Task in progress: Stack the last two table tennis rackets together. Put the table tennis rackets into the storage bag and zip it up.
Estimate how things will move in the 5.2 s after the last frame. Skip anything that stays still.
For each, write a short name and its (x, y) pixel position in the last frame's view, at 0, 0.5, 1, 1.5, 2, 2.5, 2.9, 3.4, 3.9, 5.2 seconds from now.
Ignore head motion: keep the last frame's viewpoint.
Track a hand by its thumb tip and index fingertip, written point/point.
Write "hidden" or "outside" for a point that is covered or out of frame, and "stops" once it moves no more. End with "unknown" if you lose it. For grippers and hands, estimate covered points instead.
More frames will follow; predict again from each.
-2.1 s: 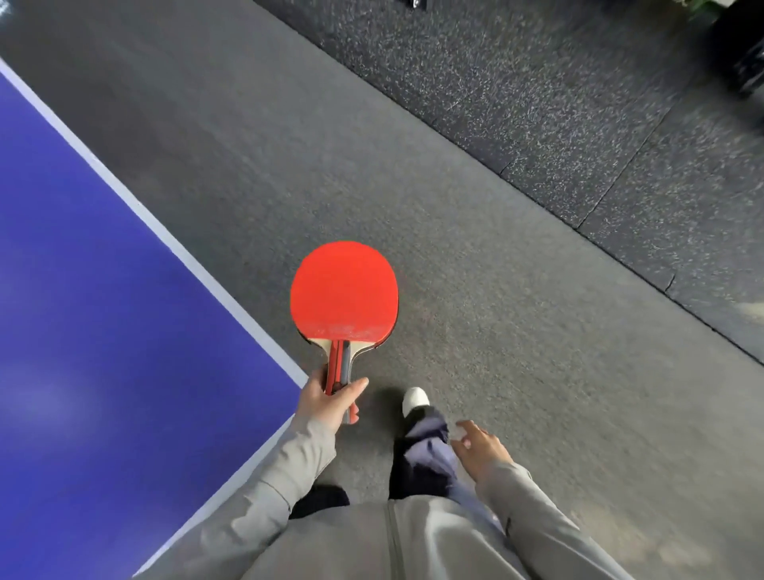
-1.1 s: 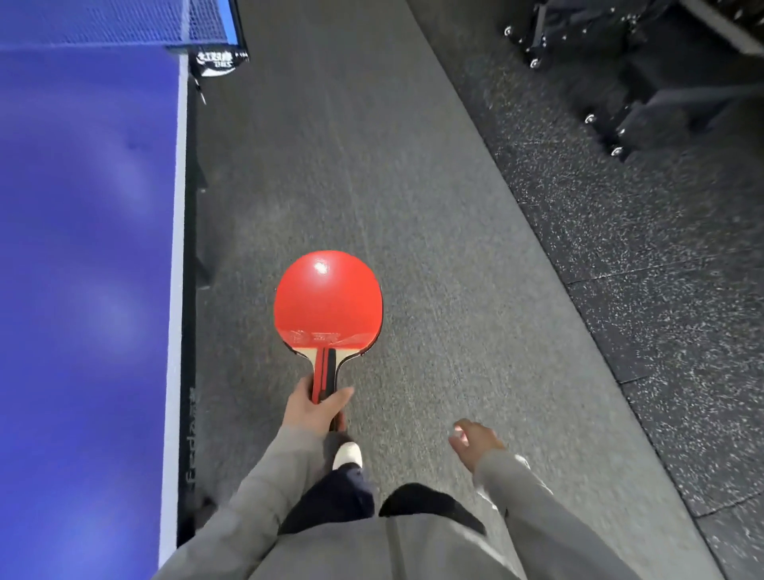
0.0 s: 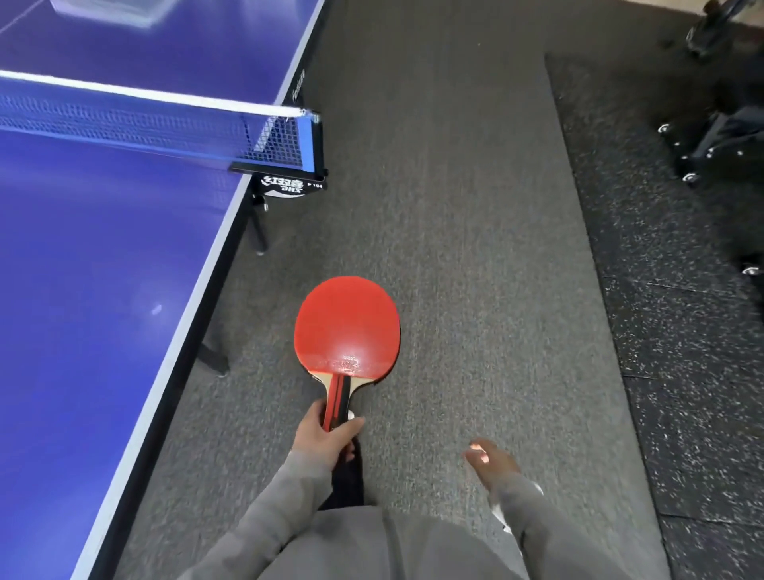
stacked red table tennis rackets: (346, 344) (393, 219) (374, 164) (340, 114) (276, 112) (212, 133) (167, 161) (169, 165) (171, 167) (140, 180)
left hand: (361, 422)/(346, 417) (407, 245)/(394, 239) (423, 159)/(411, 162) (382, 92)/(374, 96) (327, 69)/(323, 73) (265, 64)/(265, 74) (211, 93)/(211, 101) (204, 104)/(205, 109) (207, 116)/(204, 115) (281, 47)/(254, 60)
right hand: (467, 456)/(467, 450) (488, 337)/(492, 340) (486, 200)/(486, 203) (456, 147)/(461, 153) (394, 89)/(394, 95) (311, 50)/(306, 55) (249, 57)/(238, 57) (229, 80)/(213, 71) (231, 82)/(212, 70) (305, 3)/outside

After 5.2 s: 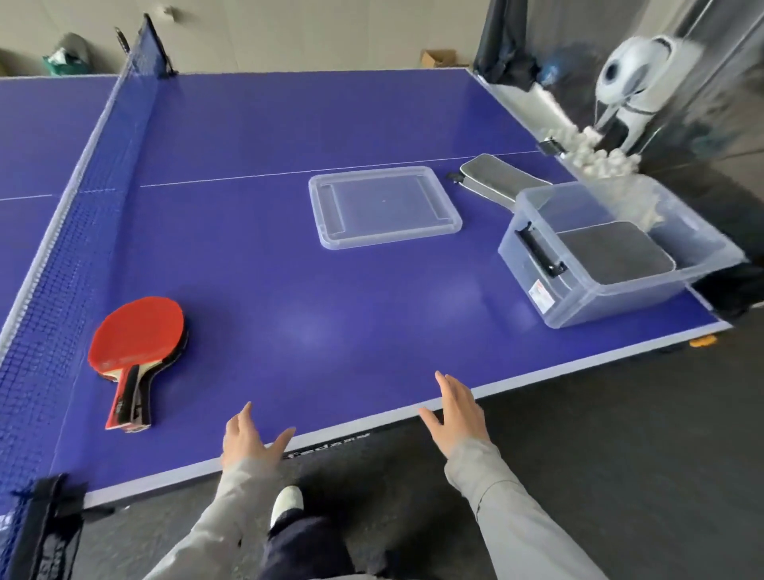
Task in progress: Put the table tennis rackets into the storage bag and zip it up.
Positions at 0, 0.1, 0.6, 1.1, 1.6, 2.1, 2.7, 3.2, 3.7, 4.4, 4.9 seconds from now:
gray zippered racket bag: (504, 182) (504, 182) (504, 182) (504, 182) (504, 182) (504, 182) (496, 186) (527, 154) (465, 158) (311, 275) (304, 279)
left hand: (292, 426)/(247, 403) (338, 403)/(297, 373) (504, 283)/(470, 250) (538, 216)/(505, 196) (551, 187)/(518, 179) (538, 184)/(526, 198) (537, 185)/(520, 200) (531, 178)/(517, 195) (446, 142)/(428, 155) (308, 265)/(285, 242) (302, 266)/(287, 240)
right hand: (420, 404)/(438, 368) (458, 404)/(478, 369) (596, 347)/(621, 324) (623, 248)/(637, 228) (604, 185)/(610, 170) (553, 171)/(557, 170) (528, 186)/(540, 180) (562, 139)/(571, 133) (532, 167)/(544, 147) (298, 202)/(306, 200) (325, 216)/(323, 207)

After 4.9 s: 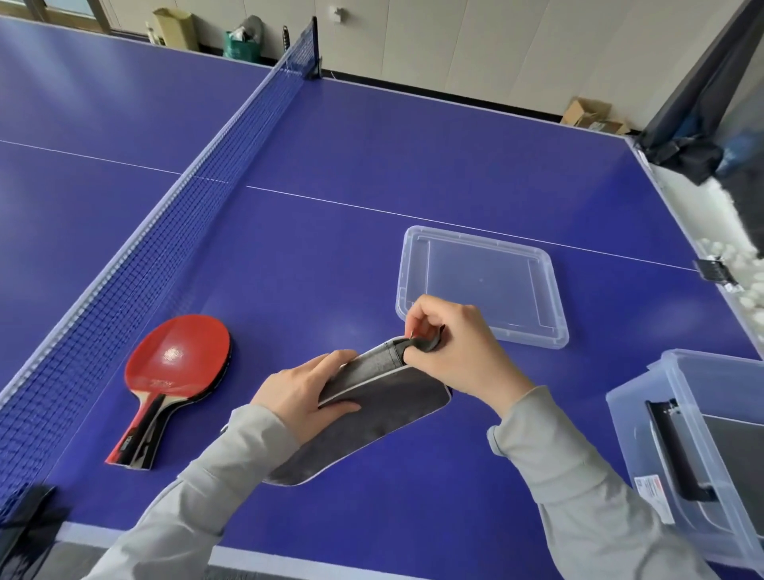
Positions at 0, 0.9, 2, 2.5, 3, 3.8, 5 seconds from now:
gray zippered racket bag: (358, 407) (365, 417) (362, 320) (370, 319) (410, 365) (446, 390) (374, 413)
left hand: (359, 407)/(356, 352) (368, 386)/(368, 331) (308, 290)/(286, 297) (324, 315)/(295, 336) (367, 336)/(354, 337) (463, 404)/(446, 368) (286, 417)/(271, 391)
right hand: (411, 348)/(413, 341) (451, 308)/(457, 307) (473, 387)/(480, 393) (409, 428)/(410, 434) (537, 349)/(501, 346) (458, 414)/(458, 387) (464, 446)/(481, 425)

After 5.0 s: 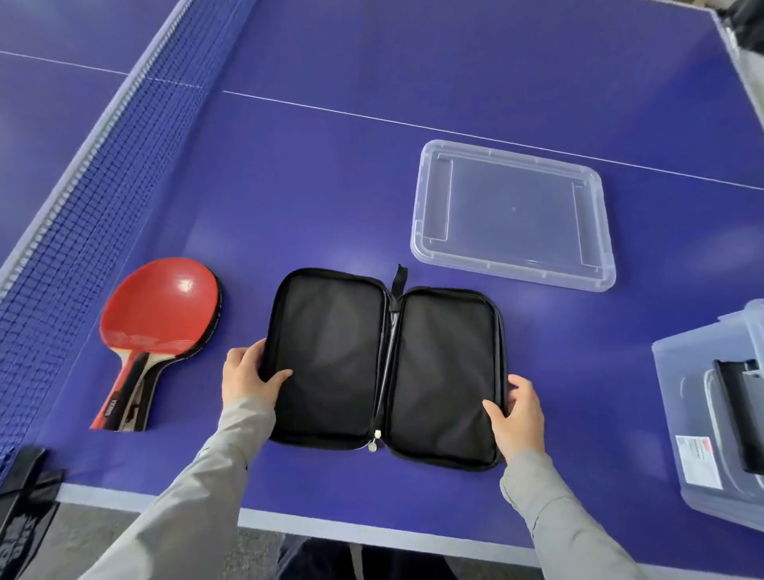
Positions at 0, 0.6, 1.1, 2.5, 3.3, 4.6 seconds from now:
stacked red table tennis rackets: (155, 329) (155, 329) (163, 327) (439, 347) (448, 353) hidden
gray zippered racket bag: (387, 368) (382, 369) (382, 369) (382, 369) (382, 369) (461, 370)
left hand: (289, 373)/(270, 344) (159, 390)/(94, 369) (157, 393)/(132, 404) (445, 415)/(429, 424) (458, 418)/(423, 406) (517, 466)/(510, 427)
right hand: (488, 402)/(507, 379) (478, 417)/(504, 389) (475, 438)/(498, 408) (473, 468)/(492, 422) (484, 447)/(502, 405) (497, 379)/(511, 374)

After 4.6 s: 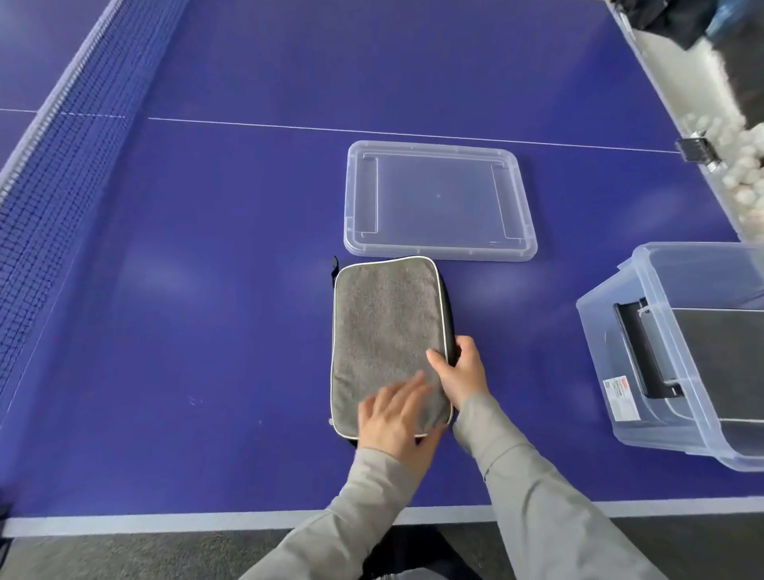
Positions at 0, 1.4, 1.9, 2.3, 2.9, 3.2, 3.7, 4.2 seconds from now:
gray zippered racket bag: (390, 347) (402, 354) (368, 314) (353, 314) (363, 330) (363, 335) (377, 355) (350, 367)
left hand: (441, 424)/(434, 390) (388, 345)/(354, 333) (357, 319)/(325, 336) (345, 319)/(313, 336) (340, 333)/(313, 332) (338, 337)/(310, 324) (349, 380)/(328, 316) (331, 387)/(329, 312)
right hand: (426, 351)/(440, 345) (459, 356)/(462, 332) (382, 410)/(411, 405) (405, 403)/(407, 417) (481, 363)/(485, 371) (473, 341)/(471, 344) (468, 305)/(469, 302) (470, 292)/(470, 288)

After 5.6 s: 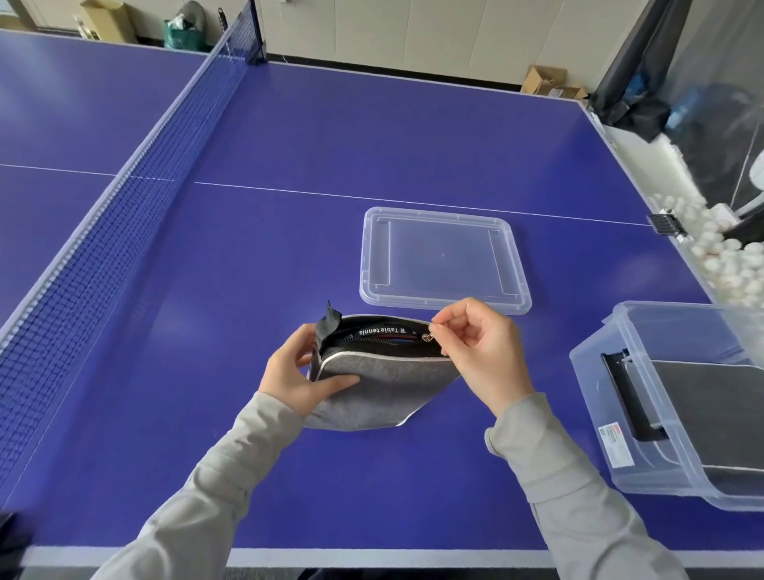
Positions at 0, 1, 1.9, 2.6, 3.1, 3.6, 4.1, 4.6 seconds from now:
gray zippered racket bag: (376, 373) (342, 388) (332, 388) (349, 323) (405, 341) (604, 363) outside (755, 406)
left hand: (361, 380)/(343, 341) (337, 385)/(318, 348) (328, 386)/(314, 349) (283, 326)/(293, 336) (338, 358)/(338, 343) (508, 358)/(487, 306) (751, 399)/(697, 346) (734, 431)/(670, 393)
right hand: (434, 327)/(435, 327) (338, 327)/(339, 333) (295, 333)/(300, 322) (420, 374)/(442, 356) (489, 379)/(507, 359) (720, 395)/(706, 372) outside outside

